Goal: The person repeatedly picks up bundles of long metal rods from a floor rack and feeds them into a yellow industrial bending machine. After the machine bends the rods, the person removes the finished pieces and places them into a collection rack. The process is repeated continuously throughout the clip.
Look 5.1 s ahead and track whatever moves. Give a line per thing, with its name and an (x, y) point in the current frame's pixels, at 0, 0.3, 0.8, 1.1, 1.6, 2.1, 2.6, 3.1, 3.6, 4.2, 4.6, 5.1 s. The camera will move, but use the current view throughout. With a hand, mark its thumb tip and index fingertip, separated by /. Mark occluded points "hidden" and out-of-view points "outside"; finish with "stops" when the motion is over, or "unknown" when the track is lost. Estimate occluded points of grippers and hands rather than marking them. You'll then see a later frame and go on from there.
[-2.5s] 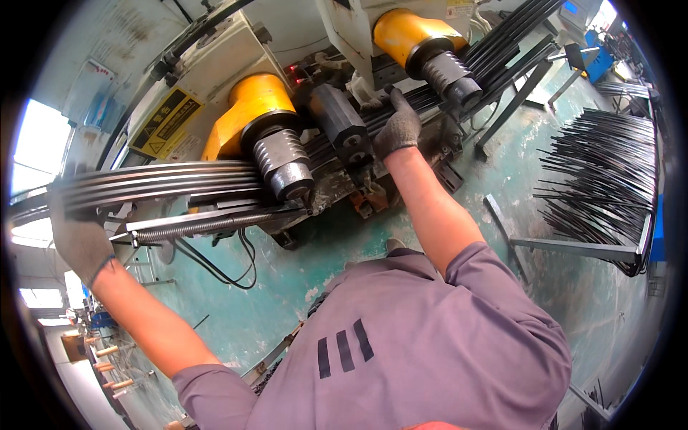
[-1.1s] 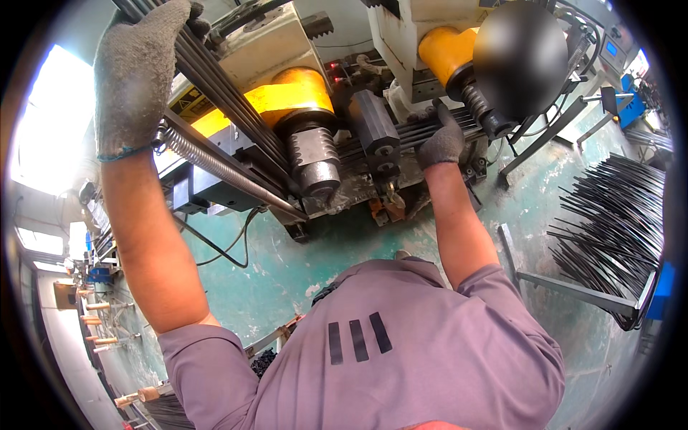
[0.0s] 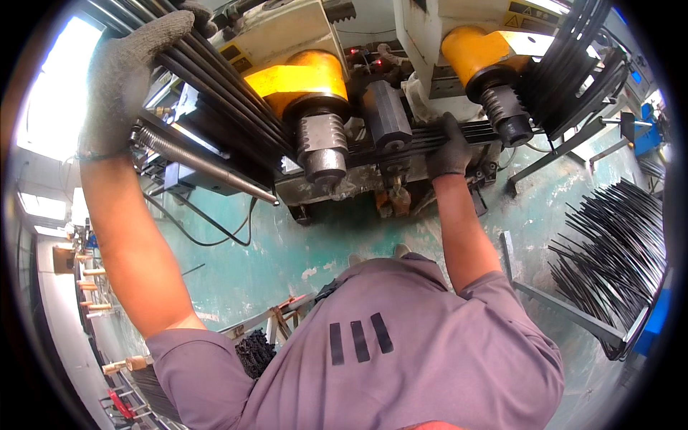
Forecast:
bundle of long dark metal rods: (409, 143) (405, 144) (403, 148) (412, 143) (433, 188) (327, 274) (275, 349) outside outside stops
left hand: (177, 20)/(187, 1) (183, 18)/(190, 1) (192, 17)/(186, 0) (210, 13)/(206, 6) (170, 344)/(172, 337) outside outside outside outside outside outside outside
right hand: (449, 118)/(441, 115) (448, 119)/(438, 114) (448, 121)/(438, 117) (450, 119)/(441, 113) (473, 169)/(458, 167) (305, 260)/(297, 261) outside unknown

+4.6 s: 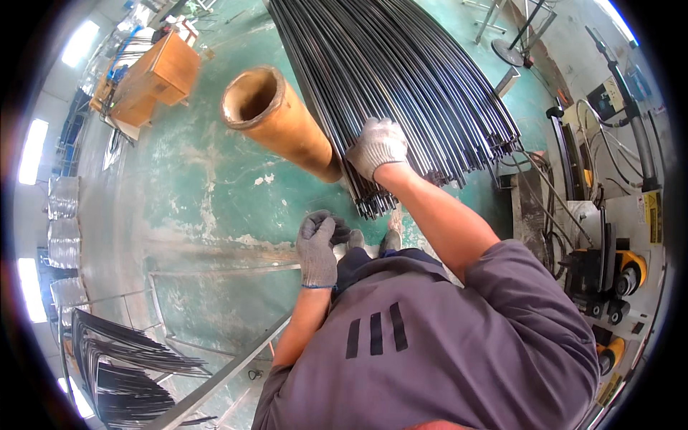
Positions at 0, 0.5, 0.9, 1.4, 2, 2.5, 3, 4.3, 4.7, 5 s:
bundle of long dark metal rods: hidden (362, 78) (365, 84) (402, 172) (444, 207) (508, 230) (531, 267) (536, 281) (532, 287) (523, 292)
left hand: (329, 221)/(330, 214) (322, 201)/(324, 194) (349, 198)/(353, 194) (415, 119)/(423, 129) (551, 163)/(552, 165) (600, 164)/(602, 168) (597, 156)/(595, 164) (591, 143)/(590, 153) (594, 171)/(592, 178) (593, 159)/(594, 167)
right hand: (356, 148)/(378, 129) (372, 133)/(377, 136) (387, 136)/(405, 160) (479, 344)/(488, 353) (513, 380)/(516, 377) (554, 362)/(556, 356) (580, 333)/(577, 331) (587, 341)/(585, 338) (585, 333)/(582, 332) (579, 348)/(577, 345)

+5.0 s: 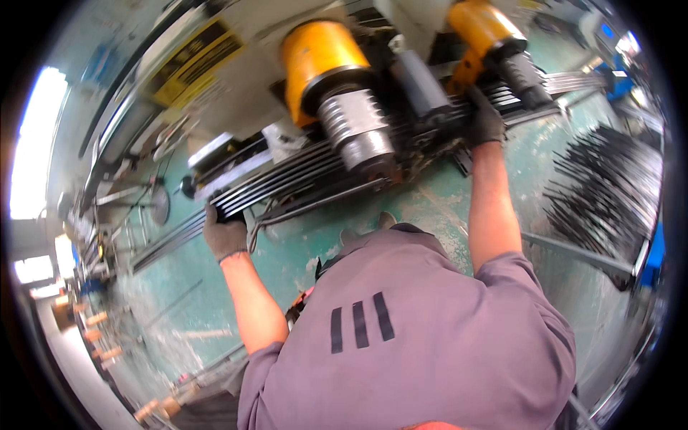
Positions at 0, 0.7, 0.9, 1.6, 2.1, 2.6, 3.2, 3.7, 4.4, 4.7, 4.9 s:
bundle of long dark metal rods: (400, 138) (409, 132) (396, 129) (366, 149) (362, 152) (379, 148) (403, 157) (403, 157) (403, 112) (394, 114) (392, 109)
left hand: (210, 204)/(217, 191) (201, 221)/(212, 205) (171, 249)/(176, 234) (148, 261)/(149, 255) (147, 261)/(144, 254) (136, 272)/(141, 262) (232, 252)/(245, 246) (255, 243)/(259, 234) (199, 217)/(202, 197) (130, 249)/(137, 221) (71, 229)/(80, 188)
right hand: (472, 89)/(467, 87) (481, 96)/(473, 91) (497, 106)/(491, 101) (484, 201)/(472, 201) (472, 194)/(464, 196) (449, 202)/(448, 213) (440, 191)/(440, 198) (446, 183)/(447, 187) (482, 81)/(465, 79) (471, 74)/(462, 74) (465, 72)/(457, 71)

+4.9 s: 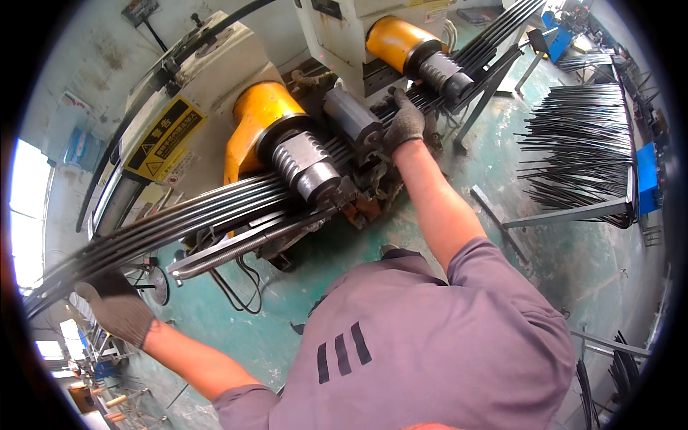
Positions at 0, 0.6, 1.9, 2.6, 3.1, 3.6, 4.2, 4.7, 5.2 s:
bundle of long dark metal rods: (349, 145) (358, 133) (364, 132) (372, 139) (366, 147) (360, 153) (391, 171) (377, 281) (402, 402)
left hand: (79, 283)/(84, 249) (119, 38)/(115, 34) (152, 33)/(145, 12) (110, 17)/(120, 22) (139, 16)/(146, 17) (144, 20)/(146, 25) (125, 220)/(98, 169) outside (564, 424)/(563, 424)
right hand: (399, 90)/(392, 91) (395, 91)/(387, 93) (396, 92)/(386, 96) (394, 101)/(388, 104) (389, 111)/(382, 111) (391, 111)/(384, 109) (424, 125)/(406, 132) (366, 264)/(359, 267) outside

